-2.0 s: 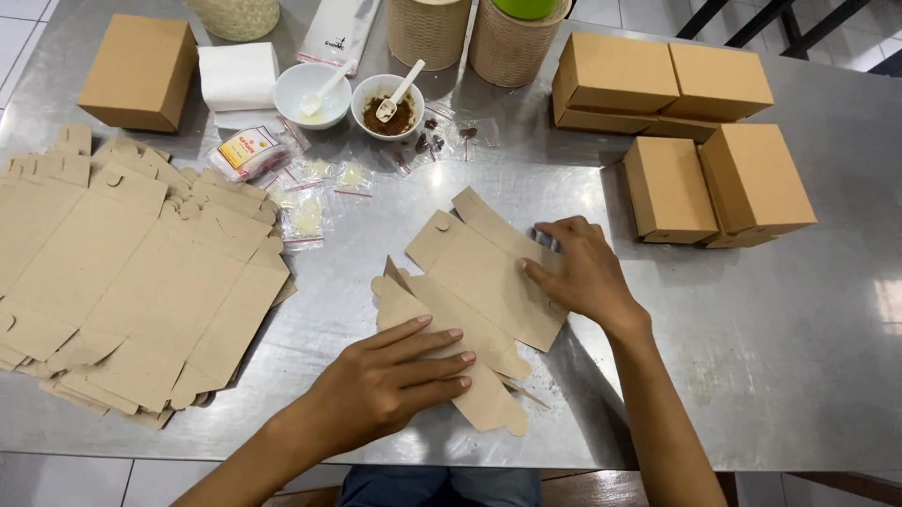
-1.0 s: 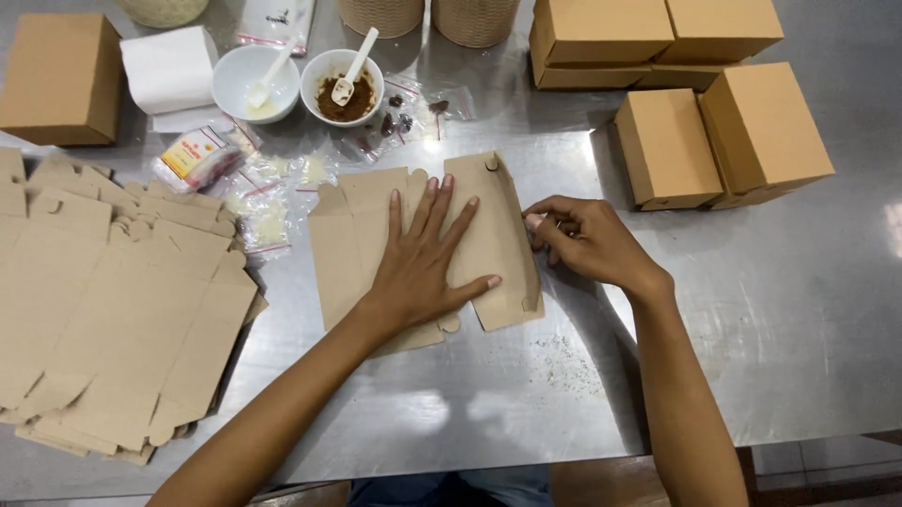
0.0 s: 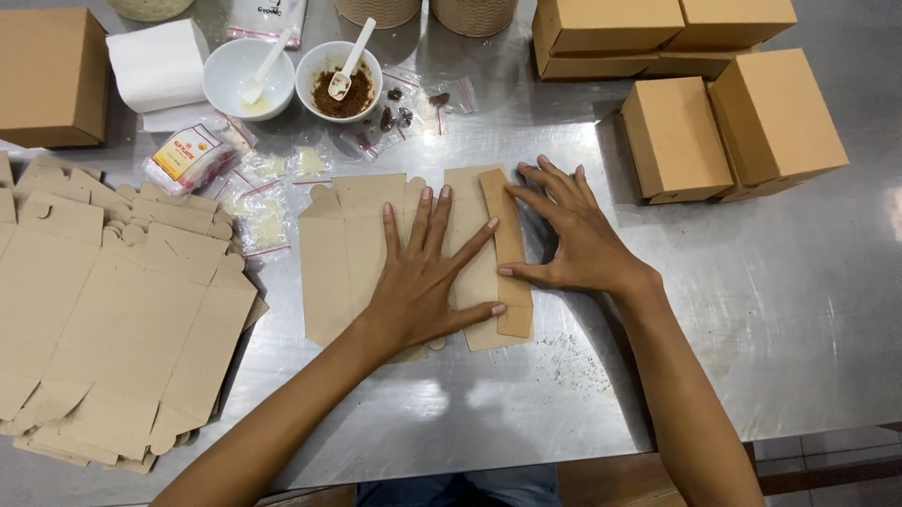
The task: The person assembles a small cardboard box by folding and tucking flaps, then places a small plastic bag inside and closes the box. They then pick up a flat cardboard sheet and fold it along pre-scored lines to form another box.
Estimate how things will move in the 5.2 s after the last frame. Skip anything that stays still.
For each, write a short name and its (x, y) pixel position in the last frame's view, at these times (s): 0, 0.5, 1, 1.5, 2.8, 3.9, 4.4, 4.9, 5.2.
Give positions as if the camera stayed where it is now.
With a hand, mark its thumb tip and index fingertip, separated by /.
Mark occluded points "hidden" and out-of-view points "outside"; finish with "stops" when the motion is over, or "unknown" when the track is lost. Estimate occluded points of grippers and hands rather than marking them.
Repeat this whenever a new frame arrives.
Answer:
flat die-cut cardboard box blank: (416, 262) (406, 277) stops
left hand: (507, 312)/(495, 218) (514, 326)/(489, 236) (506, 334)/(495, 227) (503, 307)/(495, 227) (497, 293)/(486, 216) unknown
right hand: (503, 276)/(503, 191) (510, 269)/(498, 205) (503, 321)/(504, 186) (502, 290)/(508, 180) (503, 258)/(510, 172) (501, 276)/(514, 179) (501, 217)/(517, 176) (504, 215)/(519, 179) (506, 262)/(521, 174)

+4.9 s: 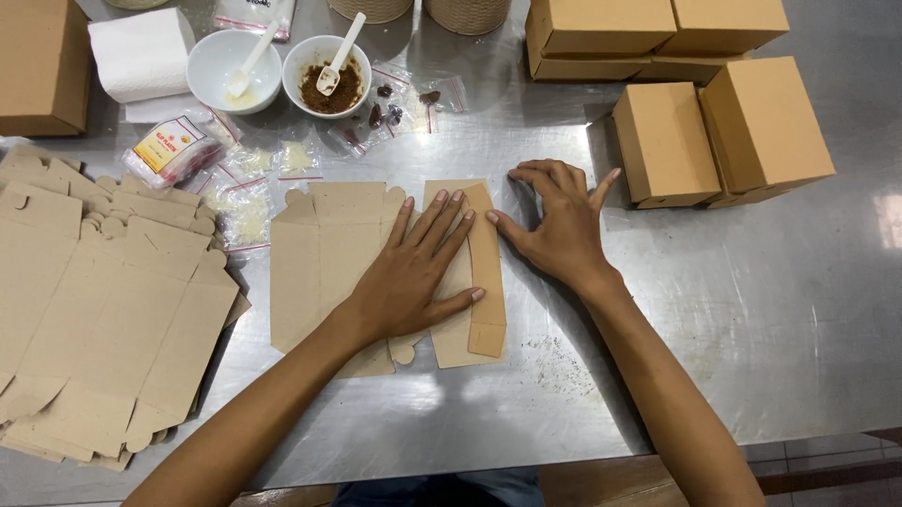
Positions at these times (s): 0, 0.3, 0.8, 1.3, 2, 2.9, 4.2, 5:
right hand: (492, 215)/(509, 180) (493, 263)/(510, 174) (495, 329)/(508, 184) (497, 304)/(511, 183) (491, 232)/(518, 163) (490, 266)/(528, 158) (486, 253)/(535, 150) (491, 221)/(533, 147)

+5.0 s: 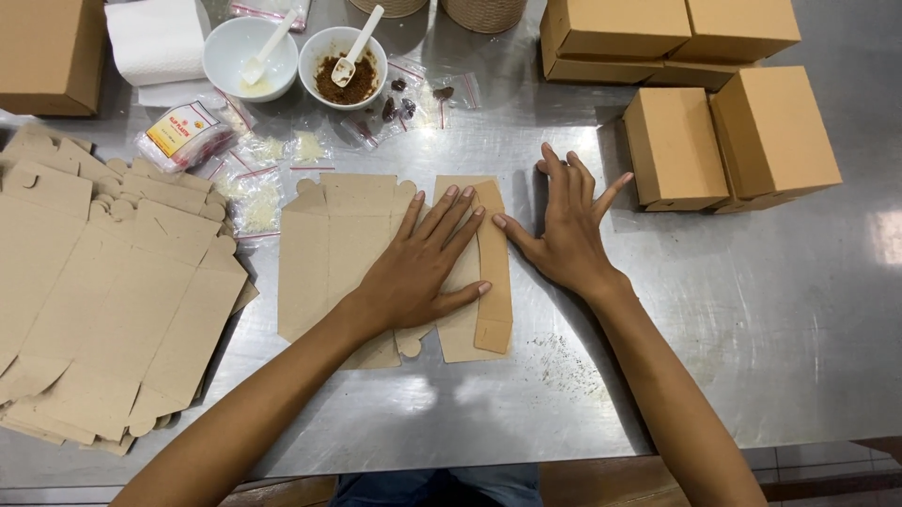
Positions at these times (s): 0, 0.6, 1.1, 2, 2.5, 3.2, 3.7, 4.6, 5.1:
right hand: (501, 218)/(545, 145) (498, 283)/(537, 162) (499, 319)/(525, 179) (493, 241)/(532, 165) (501, 216)/(531, 172) (494, 276)/(530, 182) (500, 321)/(518, 192) (499, 244)/(523, 176) (503, 229)/(525, 178)

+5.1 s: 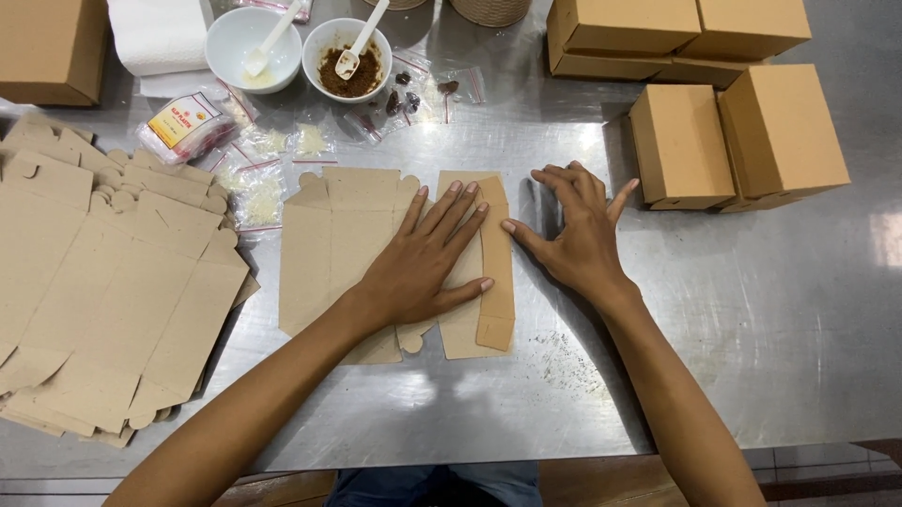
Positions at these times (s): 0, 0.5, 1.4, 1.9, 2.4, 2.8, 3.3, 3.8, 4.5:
right hand: (507, 226)/(529, 174) (511, 214)/(534, 177) (504, 304)/(529, 176) (504, 321)/(521, 179) (503, 261)/(531, 166) (505, 231)/(533, 168) (508, 212)/(532, 176) (509, 224)/(533, 177) (514, 254)/(530, 183)

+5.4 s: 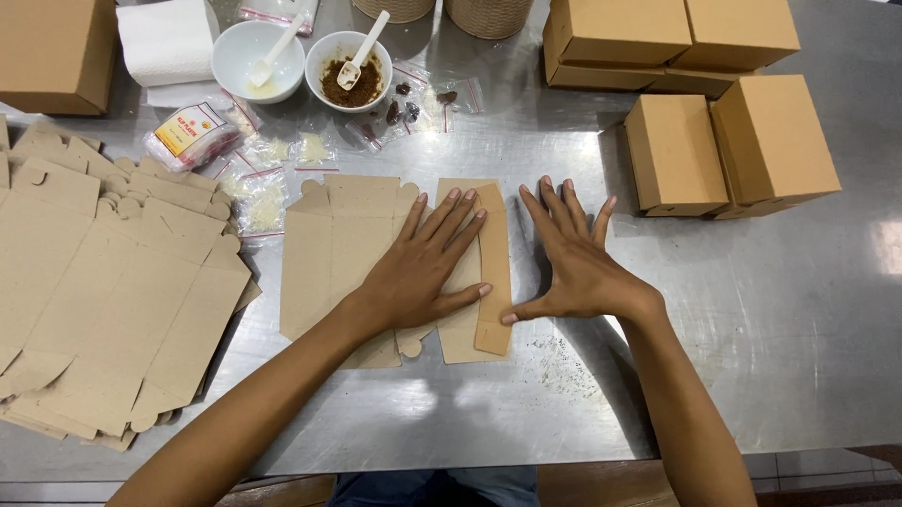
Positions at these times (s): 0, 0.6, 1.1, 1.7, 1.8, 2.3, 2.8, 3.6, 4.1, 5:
flat die-cut cardboard box blank: (396, 269) (396, 269) (398, 269) (396, 271) (394, 271) (427, 261) (443, 263) (419, 315) (397, 295) (397, 281)
left hand: (491, 290)/(487, 215) (491, 289)/(487, 215) (492, 290)/(488, 216) (498, 293)/(482, 199) (499, 298)/(482, 199) (485, 288)/(471, 172) (329, 252)/(329, 221) (477, 375)/(489, 298) (505, 358)/(498, 230) (491, 307)/(496, 234)
right hand: (502, 326)/(522, 190) (502, 273)/(527, 179) (501, 236)/(526, 184) (482, 253)/(515, 208) (476, 263)/(513, 213) (558, 245)/(543, 204) (601, 256)/(600, 247) (555, 332)/(544, 320) (520, 286)/(496, 272) (489, 338)/(494, 212)

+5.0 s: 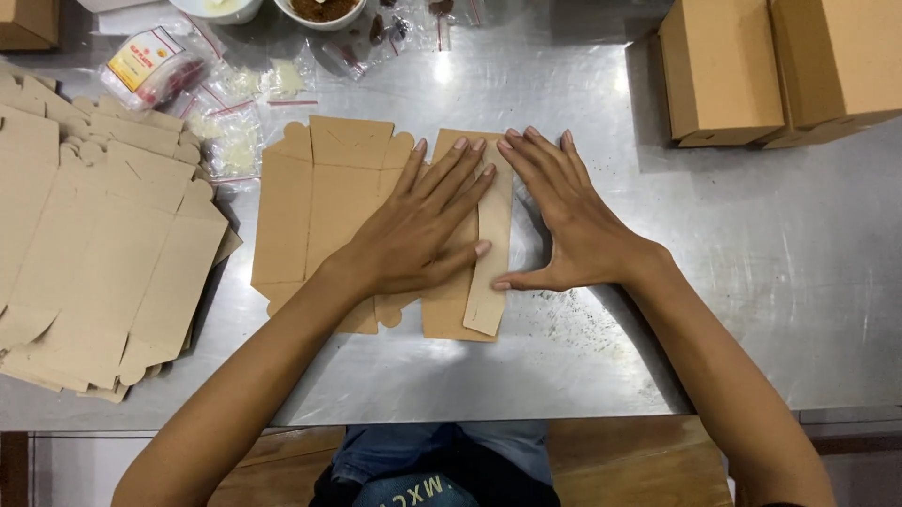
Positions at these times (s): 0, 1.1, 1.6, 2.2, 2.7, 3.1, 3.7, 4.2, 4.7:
right hand: (488, 291)/(492, 146) (506, 187)/(509, 134) (508, 172)/(511, 134) (501, 226)/(503, 138) (494, 279)/(501, 139) (491, 306)/(496, 144) (494, 247)/(500, 140) (500, 202)/(508, 136) (508, 175)/(509, 139)

